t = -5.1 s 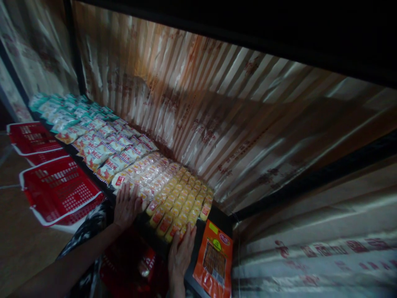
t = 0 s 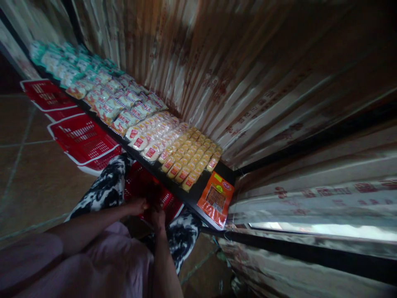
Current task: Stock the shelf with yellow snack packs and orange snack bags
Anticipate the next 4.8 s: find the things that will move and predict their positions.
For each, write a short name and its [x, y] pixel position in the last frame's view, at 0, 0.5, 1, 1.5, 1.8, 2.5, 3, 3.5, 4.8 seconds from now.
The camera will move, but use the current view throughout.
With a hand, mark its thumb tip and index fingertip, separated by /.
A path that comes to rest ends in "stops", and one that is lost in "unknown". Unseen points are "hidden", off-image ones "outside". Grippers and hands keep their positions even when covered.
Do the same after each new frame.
yellow snack pack with red label: hidden [151, 203] [156, 204] [153, 201] [156, 202] [157, 203] [159, 202] [156, 199] [160, 202]
left hand: [144, 207]/[145, 207] [148, 206]/[149, 204] [152, 206]/[154, 202] [149, 206]/[152, 197] [152, 206]/[155, 198] [157, 208]/[160, 201] [156, 203]/[156, 198] [150, 203]/[155, 198] [156, 203]/[156, 203]
right hand: [154, 209]/[151, 205] [158, 206]/[155, 201] [159, 205]/[157, 199] [157, 204]/[155, 198] [161, 204]/[157, 198] [164, 199]/[162, 194] [162, 200]/[160, 195] [160, 200]/[159, 195] [164, 204]/[163, 202]

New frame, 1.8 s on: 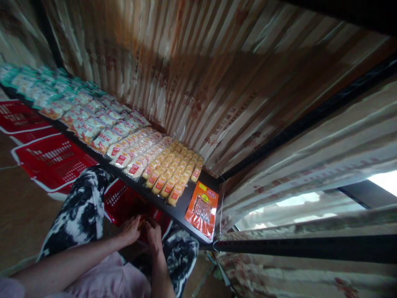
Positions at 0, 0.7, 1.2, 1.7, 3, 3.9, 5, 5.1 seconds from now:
yellow snack pack with red label: [142, 222] [143, 223] [145, 221] [142, 219] [146, 221] [165, 217] [175, 212] [174, 213]
left hand: [138, 228]/[142, 218] [143, 229]/[147, 220] [142, 223]/[142, 217] [135, 224]/[140, 218] [141, 224]/[142, 223] [163, 219]/[161, 219] [173, 214]/[170, 211] [174, 214]/[171, 211]
right hand: [147, 223]/[144, 217] [150, 217]/[149, 212] [148, 218]/[147, 213] [146, 219]/[145, 214] [150, 223]/[149, 220] [167, 217]/[167, 216] [180, 216]/[178, 216] [181, 216]/[177, 217]

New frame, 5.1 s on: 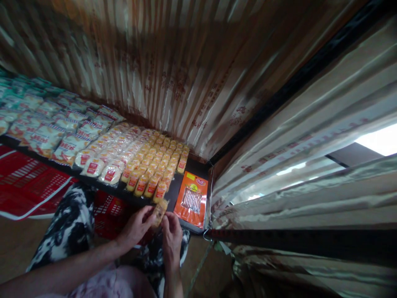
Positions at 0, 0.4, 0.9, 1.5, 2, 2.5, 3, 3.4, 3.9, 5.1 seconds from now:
yellow snack pack with red label: [159, 213] [160, 212] [165, 215] [169, 209] [174, 202] [178, 194] [181, 184] [181, 179] [182, 173] [181, 169]
left hand: [157, 215]/[157, 211] [157, 219]/[157, 212] [154, 225]/[160, 217] [156, 223]/[163, 214] [164, 217]/[171, 206] [171, 209]/[176, 199] [178, 199]/[181, 192] [180, 193]/[182, 185] [182, 187]/[183, 180] [181, 184]/[182, 176]
right hand: [165, 216]/[163, 216] [164, 218]/[160, 213] [160, 222]/[157, 216] [166, 218]/[166, 208] [173, 210]/[173, 205] unknown

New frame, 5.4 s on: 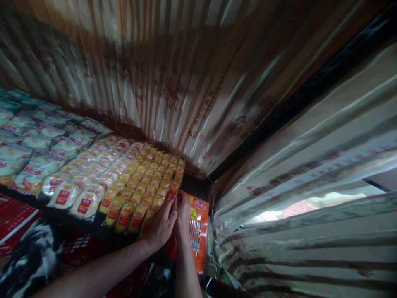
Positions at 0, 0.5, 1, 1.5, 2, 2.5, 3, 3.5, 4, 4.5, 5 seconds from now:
left hand: [173, 211]/[174, 200] [173, 216]/[176, 202] [120, 220]/[132, 207] [77, 194]/[75, 179] [79, 193]/[81, 178] [77, 193]/[82, 180] [90, 198]/[89, 182] [95, 197]/[96, 182] [96, 196]/[96, 181] [45, 178]/[18, 164] [45, 171]/[23, 157]
right hand: [176, 196]/[177, 191] [178, 197]/[179, 192] [155, 185]/[161, 174] [94, 164]/[96, 155] [87, 160]/[94, 151] [85, 159]/[91, 150] [101, 150]/[108, 141] [102, 150]/[110, 142] [99, 148]/[106, 141] [85, 149]/[92, 139] [80, 152]/[86, 142]

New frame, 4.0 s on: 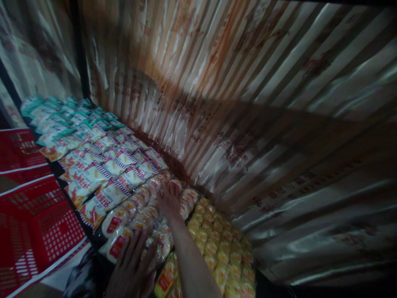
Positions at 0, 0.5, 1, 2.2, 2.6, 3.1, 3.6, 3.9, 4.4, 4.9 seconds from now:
left hand: [150, 264]/[159, 244] [114, 218]/[109, 204] [113, 206]/[110, 190] outside outside [207, 234]/[212, 218] unknown
right hand: [160, 190]/[165, 182] [150, 189]/[156, 178] [143, 189]/[149, 178] [211, 240]/[216, 225] [224, 251]/[228, 235] [239, 264]/[246, 252] [228, 257]/[236, 245] [224, 253]/[232, 242] [222, 250]/[231, 239] [248, 249]/[245, 236]

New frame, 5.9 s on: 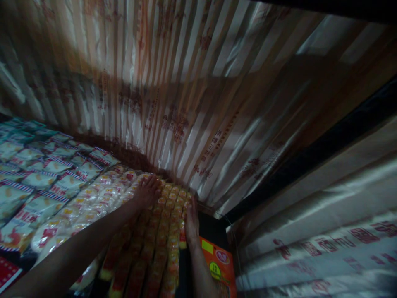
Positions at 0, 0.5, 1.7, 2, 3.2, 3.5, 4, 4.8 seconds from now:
left hand: [157, 190]/[160, 184] [156, 190]/[158, 183] [131, 282]/[143, 258] [133, 274]/[138, 249] [138, 277]/[145, 250] [139, 275]/[147, 250] outside/[156, 273] outside/[153, 280]
right hand: [190, 206]/[192, 197] [189, 205]/[190, 197] [175, 268]/[184, 246] [164, 261]/[176, 240] [162, 251]/[172, 230] [161, 250]/[169, 230] [165, 252]/[173, 229] [136, 207]/[140, 196]

